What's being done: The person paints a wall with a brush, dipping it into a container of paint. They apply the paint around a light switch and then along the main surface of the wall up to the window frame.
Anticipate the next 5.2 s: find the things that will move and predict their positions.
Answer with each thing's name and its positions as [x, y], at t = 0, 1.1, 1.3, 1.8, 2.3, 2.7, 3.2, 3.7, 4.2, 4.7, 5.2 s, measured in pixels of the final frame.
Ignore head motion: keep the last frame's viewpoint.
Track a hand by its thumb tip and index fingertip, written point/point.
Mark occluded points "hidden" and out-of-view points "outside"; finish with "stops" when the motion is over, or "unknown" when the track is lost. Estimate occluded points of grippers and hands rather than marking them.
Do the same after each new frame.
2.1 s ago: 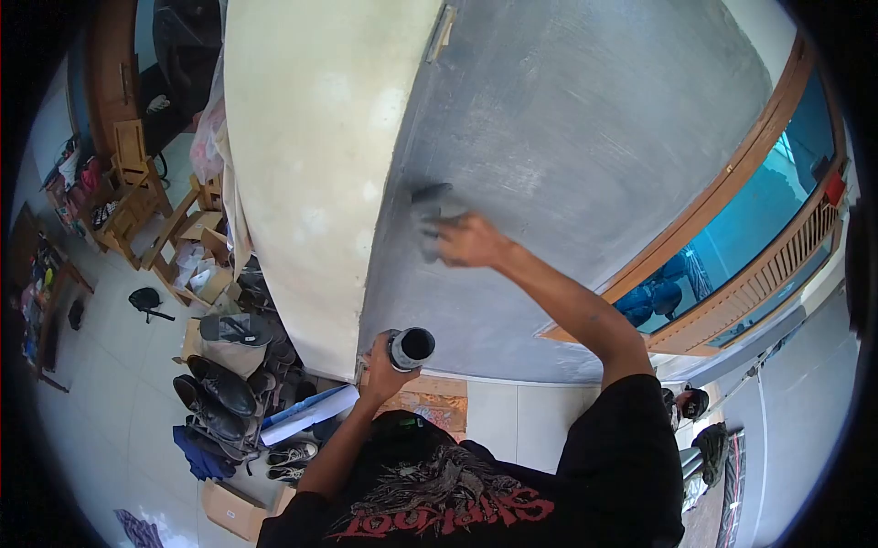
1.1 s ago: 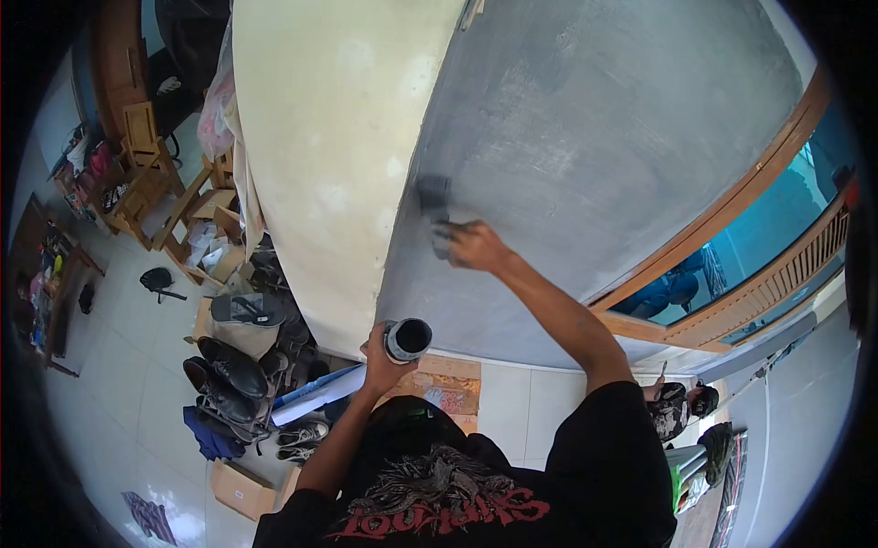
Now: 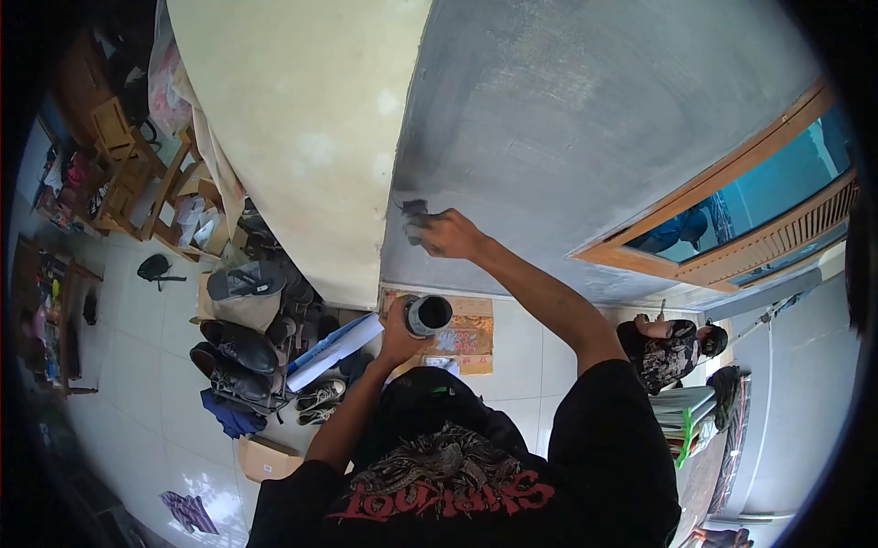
gray paintbrush: [416, 218] [401, 231] [435, 169] [554, 115] [459, 174] [654, 33] [461, 180] [446, 111] [581, 32] hidden hidden
paint-smeared plastic container: [428, 315] [408, 323] [409, 319] [422, 311] [401, 312] [411, 303] [405, 305] [416, 309] [420, 310] [462, 301] [551, 299]
left hand: [434, 336]/[415, 299] [416, 342]/[395, 306] [416, 341]/[395, 303] [428, 333]/[410, 296] [411, 333]/[388, 296] [420, 328]/[399, 287] [415, 327]/[392, 290] [425, 330]/[403, 294] [430, 332]/[409, 295] [471, 324]/[452, 287] [560, 314]/[544, 288]
right hand: [429, 235]/[409, 225] [408, 249]/[395, 237] [444, 188]/[440, 169] [535, 106]/[540, 87] [464, 211]/[456, 195] [622, 10]/outside [471, 215]/[457, 196] [452, 169]/[437, 152] [566, 97]/[577, 78] unknown

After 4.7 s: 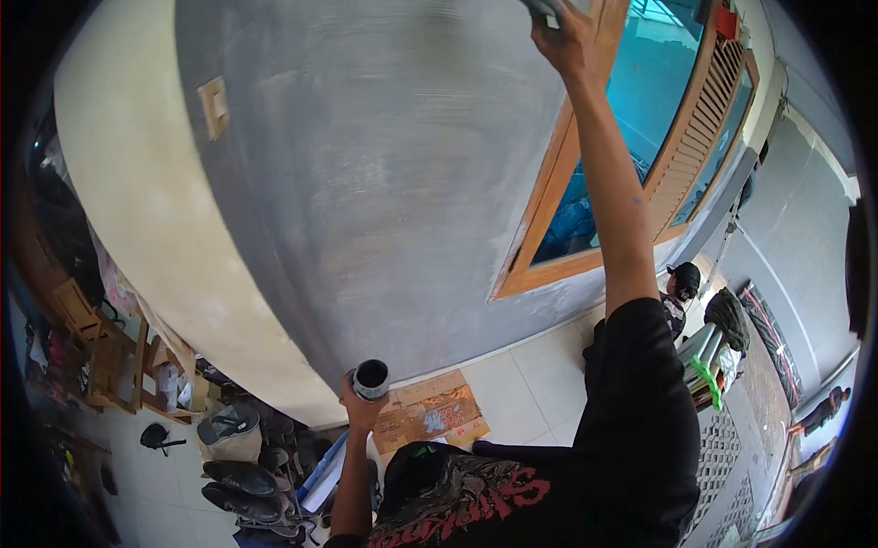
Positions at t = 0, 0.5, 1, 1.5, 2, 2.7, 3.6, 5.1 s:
gray paintbrush: [542, 8] [654, 41] [614, 115] [609, 110] [624, 100] [583, 185] [546, 202] [558, 337]
paint-smeared plastic container: [370, 379] [448, 347] [488, 336] [499, 339] [509, 331] [509, 331] [503, 343] [510, 357]
left hand: [387, 395]/[358, 372] [465, 356]/[436, 341] [504, 345]/[477, 329] [515, 347]/[488, 332] [525, 339]/[498, 324] [523, 338]/[498, 323] [519, 350]/[494, 337] [532, 370]/[489, 345]
right hand: [530, 1]/outside [640, 35]/[646, 31] [613, 133]/[618, 122] [611, 118]/[620, 109] [626, 104]/[634, 100] [586, 197]/[587, 184] [550, 220]/[551, 209] [569, 328]/[568, 322]

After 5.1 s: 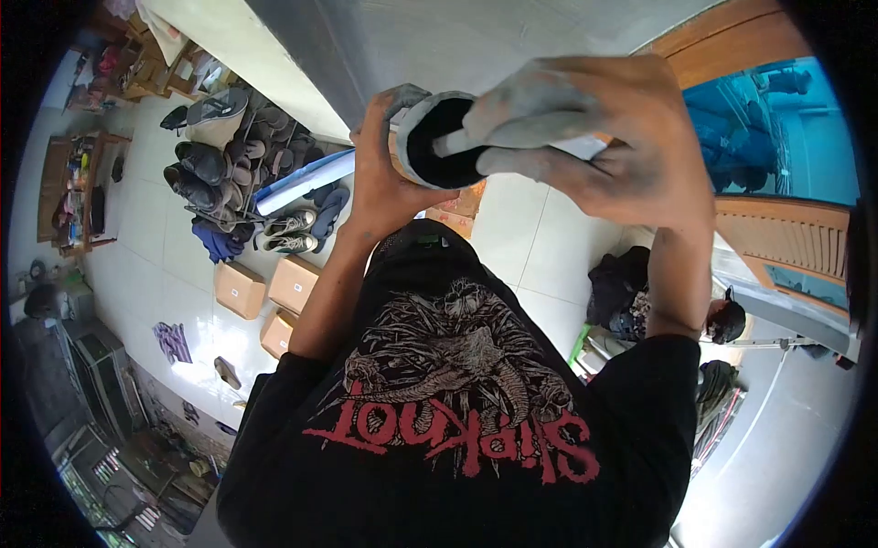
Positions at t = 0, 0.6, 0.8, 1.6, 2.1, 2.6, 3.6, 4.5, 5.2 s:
gray paintbrush: [462, 140] [476, 133] [484, 128] [589, 82] [596, 46] [574, 28] [585, 252] [560, 272] [547, 259]
paint-smeared plastic container: [436, 141] [444, 133] [452, 134] [484, 114] [482, 92] [481, 95] [478, 153] [472, 168] [461, 165]
left hand: [461, 190]/[412, 97] [469, 177]/[422, 96] [477, 179]/[433, 96] [494, 160]/[459, 84] [494, 144]/[459, 66] [494, 150]/[457, 67] [474, 179]/[453, 114] [468, 190]/[457, 138] [461, 183]/[444, 128]
right hand: [516, 149]/[509, 125] [553, 166]/[505, 122] [566, 181]/[513, 129] [614, 112]/[609, 89] [643, 66]/[643, 59] [731, 57]/[724, 38] [632, 366]/[631, 321] [591, 394]/[590, 345] [595, 355]/[591, 326]

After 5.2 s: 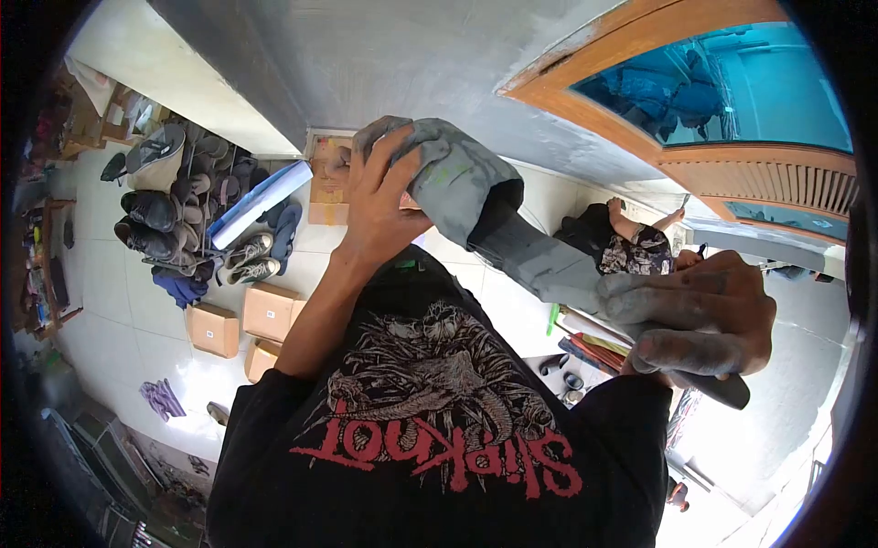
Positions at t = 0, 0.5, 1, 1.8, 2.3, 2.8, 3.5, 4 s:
gray paintbrush: [583, 282] [608, 239] [616, 115] [676, 28] outside hidden outside hidden
paint-smeared plastic container: [446, 178] [456, 163] [472, 137] [525, 39] [518, 65] [487, 81] [472, 105] [473, 105]
left hand: [445, 194]/[426, 143] [454, 188]/[429, 127] [473, 179]/[453, 107] [527, 74]/[500, 18] [528, 93]/[498, 52] [500, 109]/[468, 70] [488, 130]/[452, 92] [491, 131]/[455, 92]
right hand: [635, 354]/[636, 339] [726, 378]/[680, 295] [698, 182]/[705, 134] [711, 57]/[714, 45] unknown

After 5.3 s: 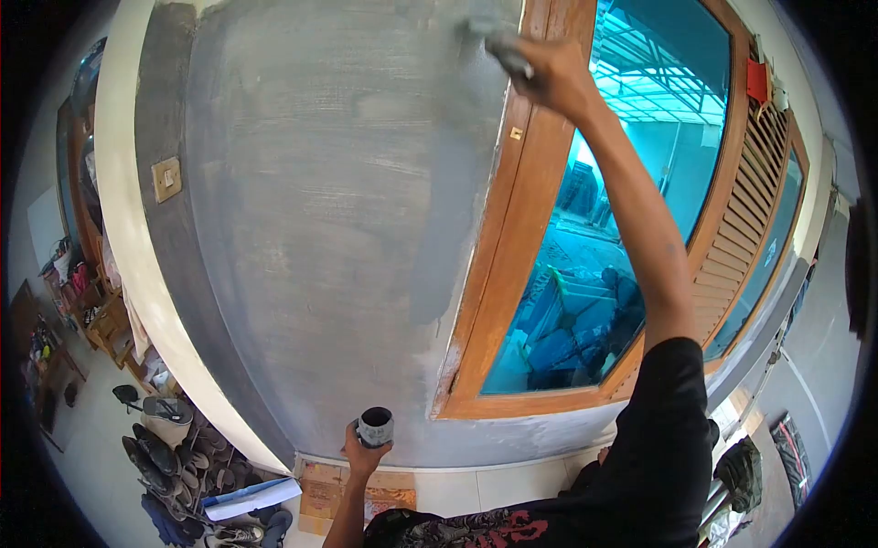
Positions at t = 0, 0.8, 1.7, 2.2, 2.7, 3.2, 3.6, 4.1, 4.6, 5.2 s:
gray paintbrush: [494, 42] [489, 69] [532, 135] [567, 140] [581, 127] [579, 128] [580, 127] [557, 166] [446, 345] [412, 448]
paint-smeared plastic container: [375, 427] [377, 426] [393, 427] [400, 430] [400, 428] [406, 426] [405, 423] [398, 430] [373, 442] [331, 457]
left hand: [392, 444]/[363, 422] [393, 442]/[364, 421] [410, 441]/[380, 422] [418, 442]/[389, 423] [419, 440]/[389, 422] [423, 438]/[395, 421] [423, 435]/[393, 418] [414, 441]/[385, 425] [390, 456]/[364, 434] [348, 472]/[325, 448]
right hand: [506, 79]/[484, 52] [494, 96]/[473, 78] [541, 172]/[536, 159] [583, 144]/[581, 149] [602, 134]/[596, 137] [606, 136]/[610, 135] [605, 138]/[607, 138] [549, 168]/[555, 155] [462, 374]/[461, 365] [448, 463]/[430, 462]

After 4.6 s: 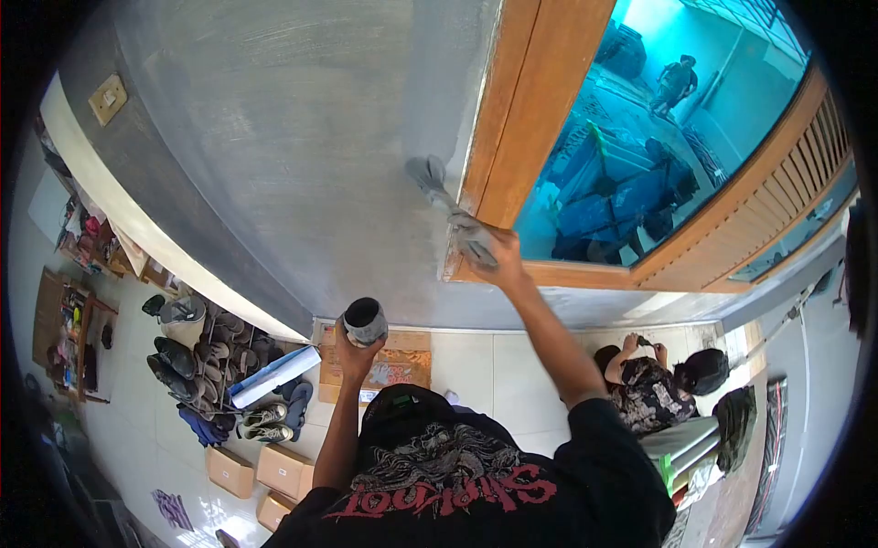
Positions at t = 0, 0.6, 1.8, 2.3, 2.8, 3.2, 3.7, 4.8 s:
gray paintbrush: [446, 204] [410, 327] [445, 194] [451, 196] [459, 183] [455, 194] [458, 214] [423, 244]
paint-smeared plastic container: [364, 322] [319, 342] [306, 352] [317, 349] [321, 339] [323, 340] [323, 349] [306, 366]
left hand: [383, 339]/[353, 313] [337, 359]/[313, 332] [327, 364]/[296, 345] [338, 361]/[307, 341] [342, 350]/[308, 330] [344, 352]/[313, 333] [345, 357]/[314, 340] [326, 374]/[295, 359]
right hand: [466, 245]/[464, 232] [450, 347]/[429, 345] [432, 237]/[440, 223] [445, 235]/[454, 229] [447, 232]/[453, 234] [444, 249]/[458, 257] [448, 266]/[463, 271] [415, 284]/[426, 287]

